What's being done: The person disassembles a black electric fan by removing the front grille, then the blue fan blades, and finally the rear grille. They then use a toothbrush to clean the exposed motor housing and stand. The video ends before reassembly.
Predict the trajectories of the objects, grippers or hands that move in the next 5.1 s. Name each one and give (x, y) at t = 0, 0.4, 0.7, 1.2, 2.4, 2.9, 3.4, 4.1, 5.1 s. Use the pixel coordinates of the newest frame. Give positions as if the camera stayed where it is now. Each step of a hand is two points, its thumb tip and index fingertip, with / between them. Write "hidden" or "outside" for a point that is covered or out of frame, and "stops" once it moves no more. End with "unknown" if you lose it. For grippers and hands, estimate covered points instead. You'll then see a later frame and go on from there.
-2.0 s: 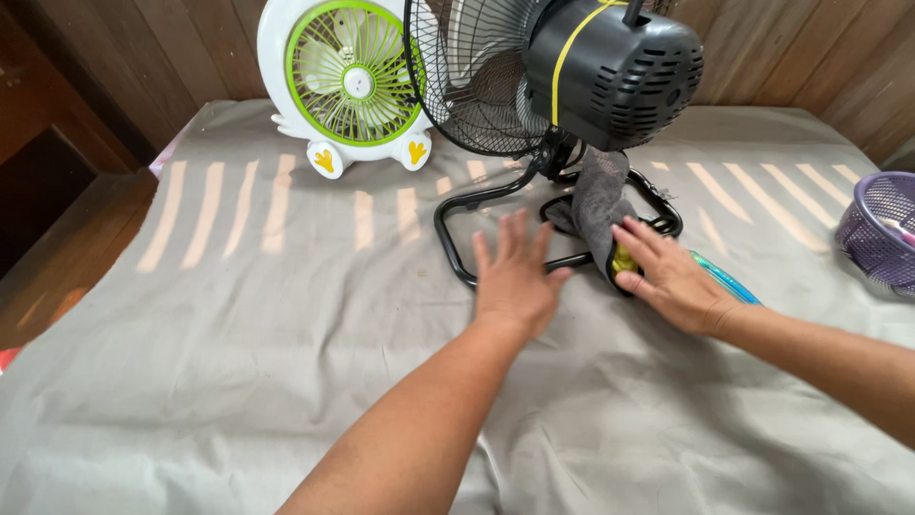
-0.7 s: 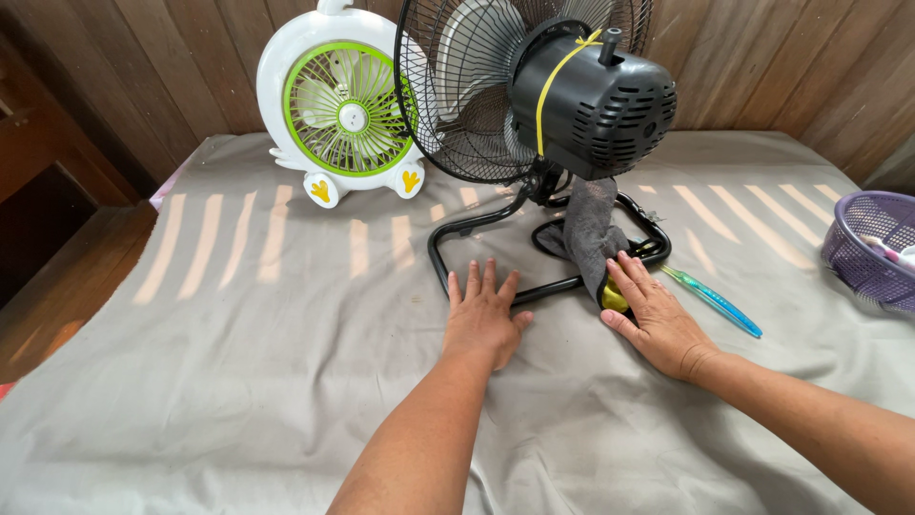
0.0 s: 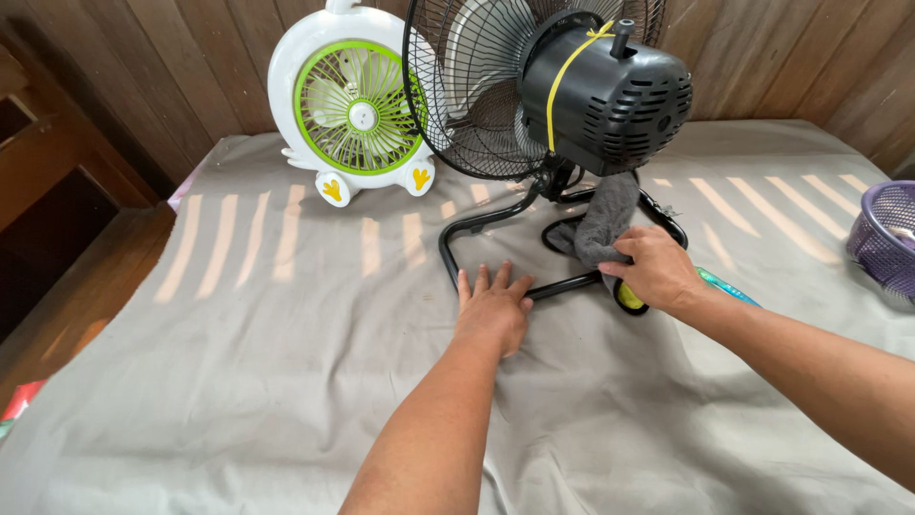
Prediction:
black electric fan: (563, 137) (563, 137) (549, 139) (562, 138) (568, 117) (610, 107) (633, 128) (632, 148) (609, 138)
black wire front grille: (440, 79) (440, 79) (430, 86) (448, 71) (464, 34) (495, 173) (534, 114) (580, 123) (620, 126)
blue fan blades: (486, 64) (486, 64) (477, 67) (502, 65) (528, 20) (543, 83) (583, 81) (610, 104) (610, 91)
yellow and gray cloth: (606, 232) (792, 201) (754, 277) (754, 277) (754, 277) (754, 277) (754, 277) (754, 277) (893, 258)
left hand: (525, 298)/(529, 276) (527, 300)/(531, 277) (500, 281)/(487, 260) (452, 138)/(414, 63) (527, 80)/outside (736, 205)/(635, 20) unknown
right hand: (597, 264)/(612, 243) (849, 127)/(831, 142) (708, 63)/(743, 70) (632, 134)/(645, 82) (709, 47)/(651, 62) (690, 88)/(664, 91) (645, 299)/(638, 255) (618, 354)/(600, 303) (844, 238)/(848, 238)

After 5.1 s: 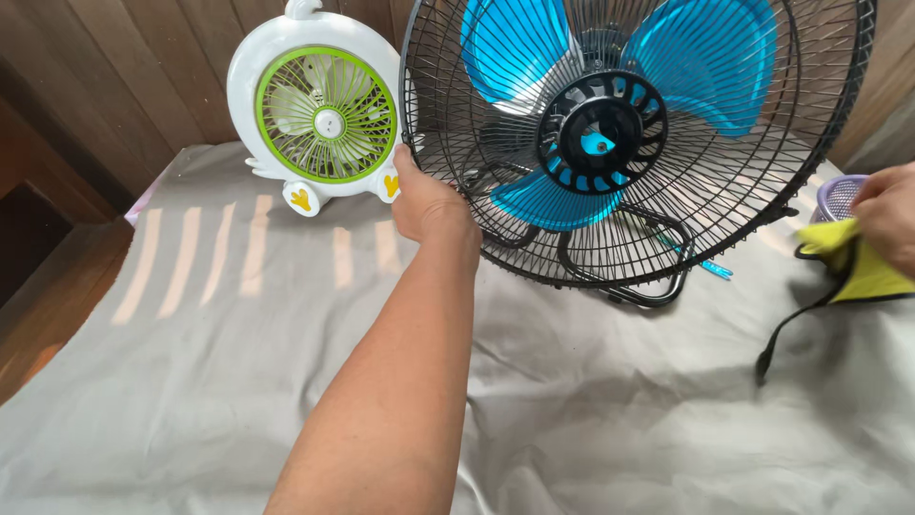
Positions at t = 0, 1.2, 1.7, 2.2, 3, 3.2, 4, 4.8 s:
black electric fan: (593, 143) (613, 140) (565, 138) (572, 124) (556, 112) (559, 110) (568, 108) (571, 97)
black wire front grille: (608, 132) (652, 110) (663, 111) (640, 104) (605, 88) (612, 87) (615, 109) (613, 103)
blue fan blades: (598, 97) (633, 85) (611, 99) (600, 85) (580, 74) (584, 75) (593, 78) (596, 71)
yellow and gray cloth: (858, 260) (882, 347) stops
left hand: (394, 142)/(434, 168) (433, 97)/(464, 97) (491, 116)/(430, 88) (442, 96)/(426, 84) (438, 101)/(427, 92) (448, 137)/(433, 124) (486, 164)/(410, 40) (474, 164)/(415, 60)
right hand: (812, 241)/(815, 241) (829, 96)/(785, 81) (804, 83)/(740, 81) (808, 98)/(772, 83) (759, 89)/(737, 26) (757, 68)/(730, 30) (711, 175)/(734, 97) (717, 174)/(736, 105)

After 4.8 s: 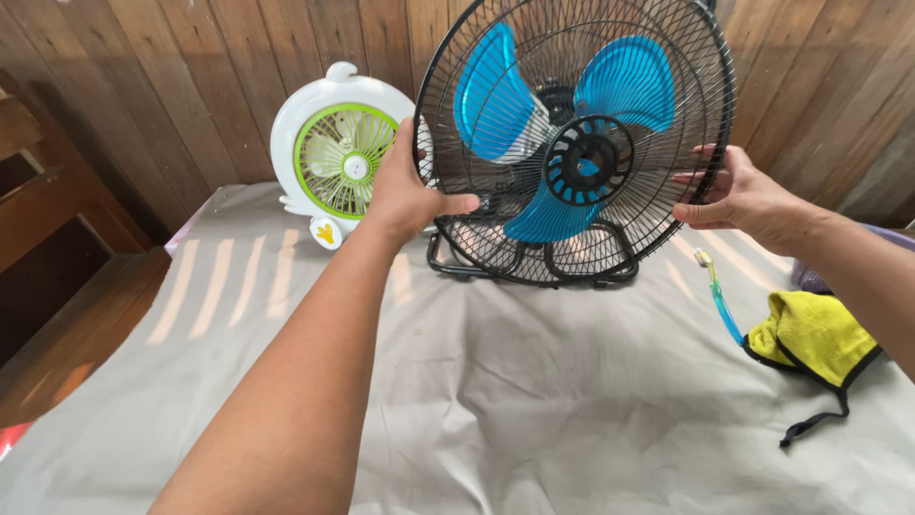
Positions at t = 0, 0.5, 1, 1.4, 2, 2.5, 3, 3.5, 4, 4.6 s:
black electric fan: (550, 150) (549, 157) (547, 157) (548, 156) (540, 168) (533, 164) (546, 168) stops
blue fan blades: (565, 132) (557, 138) (555, 138) (559, 137) (556, 148) stops
left hand: (470, 205)/(421, 122) (413, 191)/(416, 179) (412, 190)/(413, 180) (415, 190)/(414, 181) (412, 140)/(415, 138) (405, 184)/(436, 226) (436, 89)/(412, 84) (457, 135)/(437, 131) (459, 156)/(406, 143) (443, 184)/(417, 188)
right hand: (680, 212)/(693, 155) (700, 205)/(686, 196) (694, 209)/(681, 200) (701, 211)/(682, 202) (649, 276)/(636, 272) (732, 80)/(752, 49) (666, 213)/(681, 225) (679, 164)/(711, 138) (690, 151)/(709, 134) (739, 92)/(727, 98)

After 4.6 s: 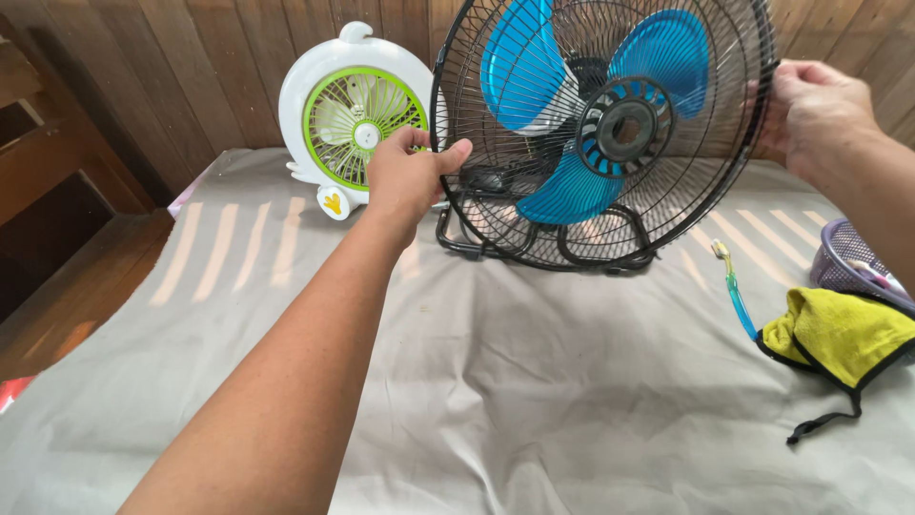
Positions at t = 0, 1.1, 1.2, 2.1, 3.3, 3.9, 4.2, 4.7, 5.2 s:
black wire front grille: (622, 126) (625, 126) (628, 116) (621, 129) (640, 87) (274, 217) (255, 325) (262, 324) (270, 305)
left hand: (464, 146)/(435, 149) (439, 78)/(452, 53) (435, 88)/(448, 60) (434, 101)/(444, 75) (487, 158)/(411, 84) (114, 330)/(147, 339) (67, 411)/(94, 407) (129, 380)/(114, 391) (461, 188)/(436, 160)
right hand: (786, 63)/(771, 68) (800, 21)/(768, 47) (804, 25)/(753, 58) (776, 51)/(730, 81) (711, 158)/(732, 131) (521, 270)/(518, 199) (535, 291)/(532, 262) (607, 300)/(611, 284) (661, 226)/(664, 219)

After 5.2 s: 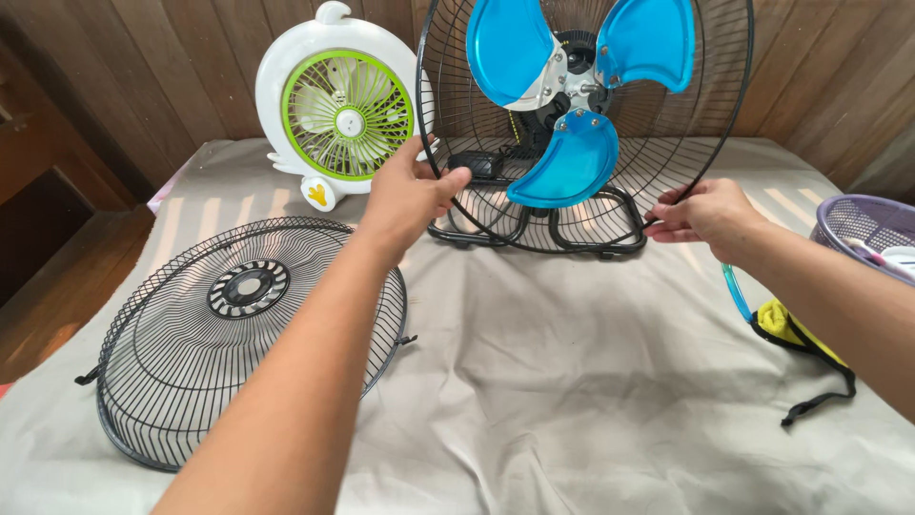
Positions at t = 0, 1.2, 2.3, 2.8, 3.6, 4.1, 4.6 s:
black electric fan: (565, 114) (566, 107) (578, 100) (596, 115) (578, 113) (579, 119) (572, 124)
left hand: (456, 174)/(428, 145) (466, 196)/(442, 193) (606, 79)/(561, 110) (599, 84)/(578, 61) (598, 93)/(573, 37) (587, 99)/(565, 50) (549, 93)/(566, 79)
right hand: (664, 207)/(666, 199) (664, 212)/(672, 215) (646, 328)/(649, 262) (612, 154)/(635, 112) (613, 116)/(618, 107) (606, 93)/(606, 83) (587, 91)/(597, 75)

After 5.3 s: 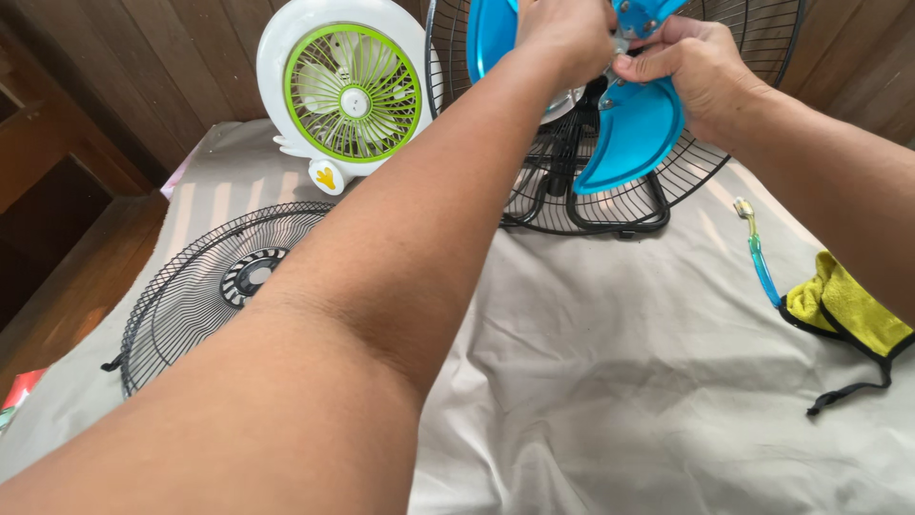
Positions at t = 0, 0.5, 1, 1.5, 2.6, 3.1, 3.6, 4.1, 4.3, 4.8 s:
blue fan blades: (608, 57) (617, 45) (342, 260) (265, 262) (255, 269) stops
left hand: (604, 57)/(610, 30) (596, 44)/(614, 14) (310, 261)/(324, 241) (269, 247)/(239, 236) (453, 129)/(439, 120) (445, 104)/(436, 94) stops
right hand: (624, 68)/(625, 45) (624, 56)/(631, 39) (620, 147)/(613, 131) (622, 167)/(628, 123) (599, 86)/(604, 34) (622, 76)/(577, 61) (582, 84)/(626, 36) (598, 89)/(581, 78) (578, 77)/(614, 26) (596, 83)/(580, 68)

